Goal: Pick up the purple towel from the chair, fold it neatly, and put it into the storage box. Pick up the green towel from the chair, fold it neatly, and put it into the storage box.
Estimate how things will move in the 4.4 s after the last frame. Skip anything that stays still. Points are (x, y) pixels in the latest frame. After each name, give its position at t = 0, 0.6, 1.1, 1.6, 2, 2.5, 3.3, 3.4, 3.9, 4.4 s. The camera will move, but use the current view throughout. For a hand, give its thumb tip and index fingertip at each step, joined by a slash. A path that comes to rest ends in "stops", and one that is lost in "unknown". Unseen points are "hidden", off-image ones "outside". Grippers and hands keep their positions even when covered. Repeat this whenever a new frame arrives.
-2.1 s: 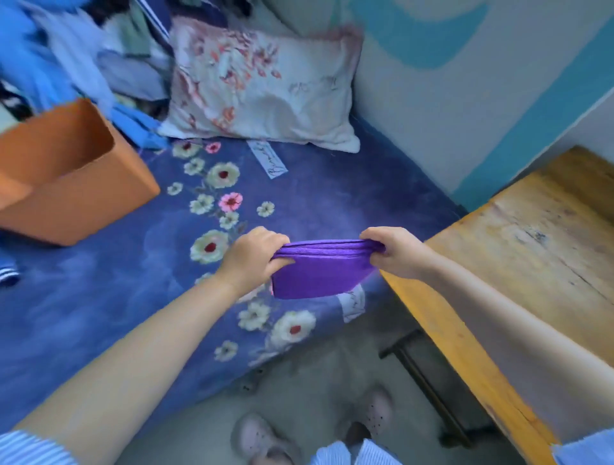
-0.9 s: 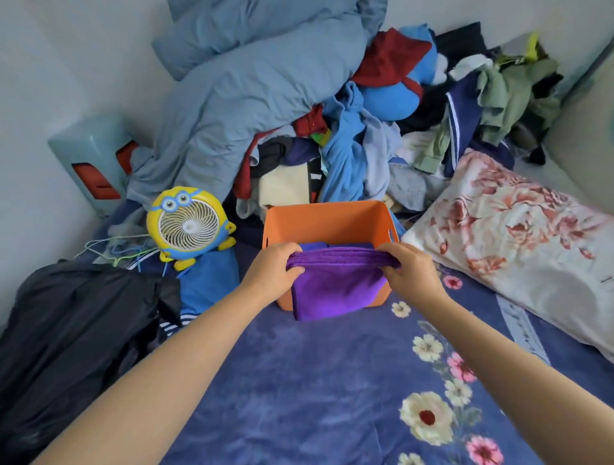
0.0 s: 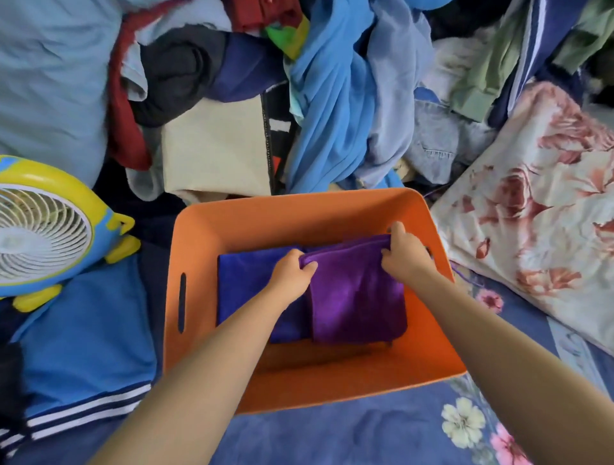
purple towel: (356, 290) (345, 282) (350, 288) (350, 288) (350, 288) hidden hidden hidden hidden hidden
left hand: (313, 259)/(309, 264) (319, 266)/(305, 244) (342, 294)/(327, 258) (330, 273)/(325, 255) (384, 336)/(359, 305) unknown
right hand: (388, 249)/(391, 231) (368, 257)/(363, 253) (343, 266)/(351, 246) (369, 267)/(365, 238) (539, 349)/(496, 284) unknown

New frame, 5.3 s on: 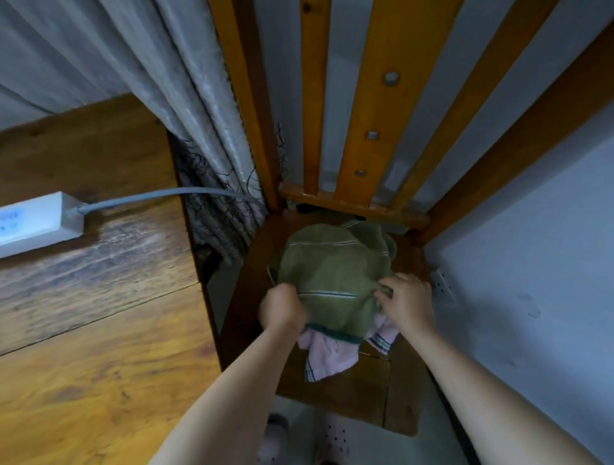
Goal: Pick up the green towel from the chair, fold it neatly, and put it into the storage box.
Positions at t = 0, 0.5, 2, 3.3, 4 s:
green striped towel: (335, 278) (312, 249) hidden outside outside
left hand: (296, 295)/(295, 303) (161, 129)/(186, 143) unknown
right hand: (379, 286)/(377, 284) (359, 86)/(359, 77) unknown

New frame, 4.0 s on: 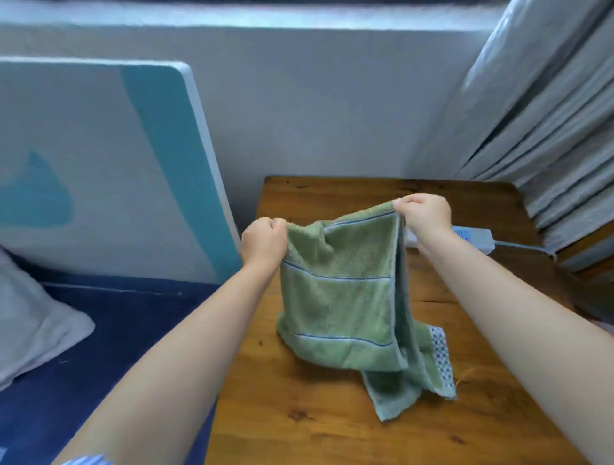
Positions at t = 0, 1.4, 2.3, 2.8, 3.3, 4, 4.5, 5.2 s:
green striped towel: (347, 299) (336, 312) (311, 111) (334, 332) (337, 360) (334, 319) (335, 318) (332, 364)
left hand: (272, 222)/(273, 239) (266, 343)/(255, 349) (157, 86)/(173, 112) (253, 369)/(234, 386) (253, 328)/(250, 329) (302, 250)/(297, 238) (277, 246)/(278, 247) (239, 289)/(244, 295)
right hand: (391, 201)/(386, 206) (418, 362)/(421, 374) (479, 38)/(494, 35) (446, 369)/(450, 375) (413, 338)/(411, 342) (348, 246)/(342, 237) (364, 267)/(371, 262) (391, 287)/(391, 293)

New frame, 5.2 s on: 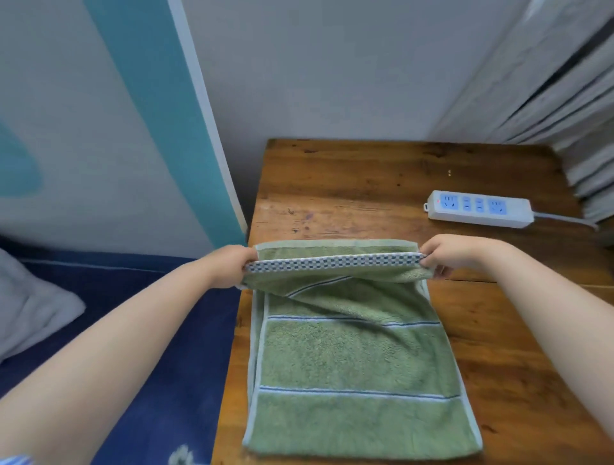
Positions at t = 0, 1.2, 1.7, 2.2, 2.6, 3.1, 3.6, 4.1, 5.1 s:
green striped towel: (353, 353) (346, 330) (351, 341) (381, 302) outside (500, 278) (530, 90) (454, 191) (368, 351)
left hand: (244, 268)/(249, 275) (271, 251)/(265, 249) (268, 230)/(254, 237) (283, 166)/(265, 166) outside outside outside (224, 4)/(235, 20) (237, 351)/(241, 356)
right hand: (420, 266)/(420, 273) (401, 243)/(404, 245) (422, 243)/(424, 246) (542, 222)/(536, 215) outside outside outside outside (504, 365)/(511, 372)

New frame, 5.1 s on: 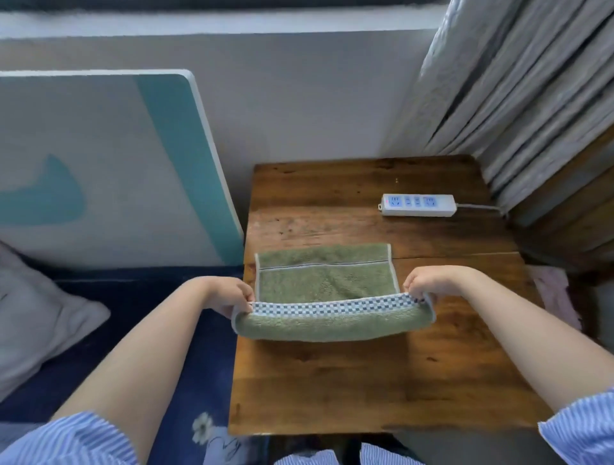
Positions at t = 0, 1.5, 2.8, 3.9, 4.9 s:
green striped towel: (331, 295) (325, 298) (326, 299) (295, 295) (282, 297)
left hand: (245, 310)/(248, 309) (310, 277)/(300, 262) (333, 304)/(322, 278) (263, 311)/(263, 303) (262, 306)/(254, 295)
right hand: (419, 297)/(418, 296) (326, 277)/(326, 267) (383, 300)/(408, 284) (313, 290)/(315, 262) (294, 289)/(294, 278)

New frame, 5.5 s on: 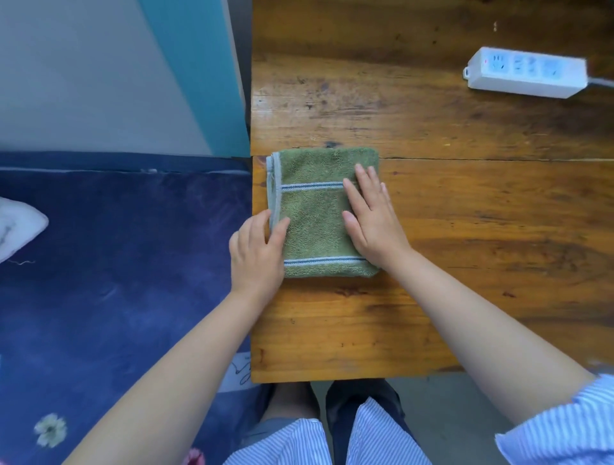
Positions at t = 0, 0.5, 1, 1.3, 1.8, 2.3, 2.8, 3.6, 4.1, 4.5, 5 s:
green striped towel: (324, 213) (324, 209) (334, 230) (270, 351) hidden hidden hidden outside outside outside outside
left hand: (270, 244)/(283, 218) (303, 317)/(293, 262) (290, 313)/(300, 282) (215, 421)/(212, 376) unknown
right hand: (341, 210)/(341, 179) (369, 260)/(351, 256) (397, 247)/(366, 232) (331, 286)/(283, 280) unknown

